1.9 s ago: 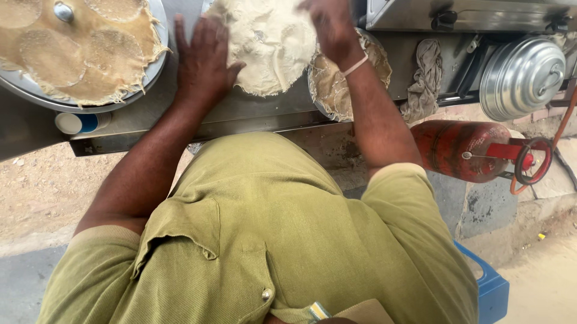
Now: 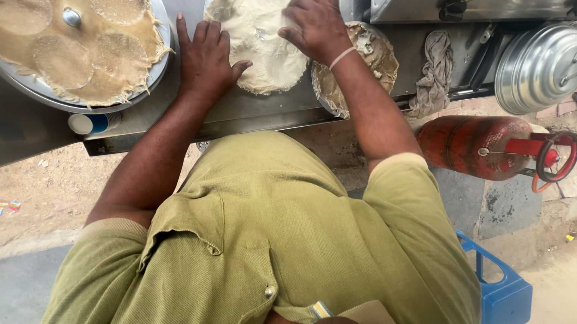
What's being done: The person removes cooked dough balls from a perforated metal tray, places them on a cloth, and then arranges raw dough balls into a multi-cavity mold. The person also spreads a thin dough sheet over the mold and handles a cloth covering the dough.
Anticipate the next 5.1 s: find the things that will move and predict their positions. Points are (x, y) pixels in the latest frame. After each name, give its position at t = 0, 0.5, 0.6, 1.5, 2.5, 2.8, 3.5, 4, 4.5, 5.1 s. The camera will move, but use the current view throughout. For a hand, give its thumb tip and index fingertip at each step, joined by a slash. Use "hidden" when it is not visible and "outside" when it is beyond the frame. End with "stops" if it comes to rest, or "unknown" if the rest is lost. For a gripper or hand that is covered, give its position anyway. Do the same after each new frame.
small idli tray with brown cloth: (357, 69) (357, 69) (357, 69) (357, 69) (357, 69) (364, 76) stops
round white cloth: (260, 36) (258, 35) (258, 34) (273, 45) stops
left hand: (248, 63)/(220, 34) (246, 64)/(217, 28) (245, 65)/(216, 28) (217, 138)/(212, 123) (206, 130)/(201, 117) (209, 133)/(205, 121) (208, 135)/(203, 125) stops
right hand: (282, 29)/(288, 10) outside outside (370, 106)/(376, 96) (368, 86)/(378, 72) (371, 87)/(381, 77) (360, 88)/(368, 79) stops

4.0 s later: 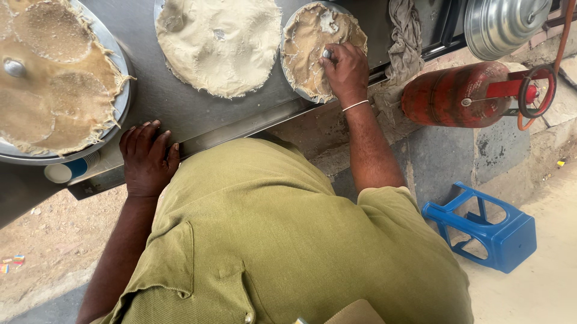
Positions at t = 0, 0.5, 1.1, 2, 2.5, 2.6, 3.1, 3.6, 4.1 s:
small idli tray with brown cloth: (324, 51) (324, 52) (324, 51) (227, 35) (249, 36) (260, 38) (325, 52) (271, 39) (180, 6)
large idli tray with brown cloth: (32, 74) (32, 74) (32, 74) (32, 74) outside outside (163, 29) (171, 28) hidden
left hand: (175, 143)/(167, 134) (176, 143)/(168, 134) (174, 142)/(167, 134) (163, 146)/(158, 135) unknown
right hand: (322, 60)/(329, 48) (323, 58)/(330, 51) (322, 59)/(328, 50) (244, 37)/(249, 27) (270, 40)/(274, 34) (276, 39)/(281, 34) (332, 56)/(336, 49) (277, 45)/(282, 38) (199, 15)/outside

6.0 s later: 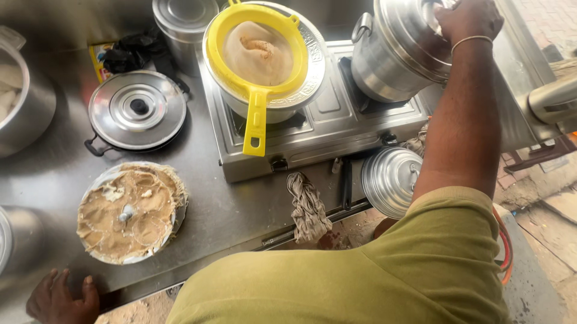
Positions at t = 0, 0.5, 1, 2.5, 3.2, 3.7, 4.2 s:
ribbed domed steel lid: (395, 181) (395, 181) (395, 181) (395, 181) (395, 181) (339, 174) (352, 246)
steel pot lid: (427, 29) (271, 56) (75, 89) outside hidden hidden hidden
left hand: (84, 278)/(67, 276) (103, 274)/(85, 273) (129, 258)/(112, 250) (135, 255)/(123, 243) (149, 266)/(146, 255) (161, 262)/(160, 248) (167, 244)/(165, 222)

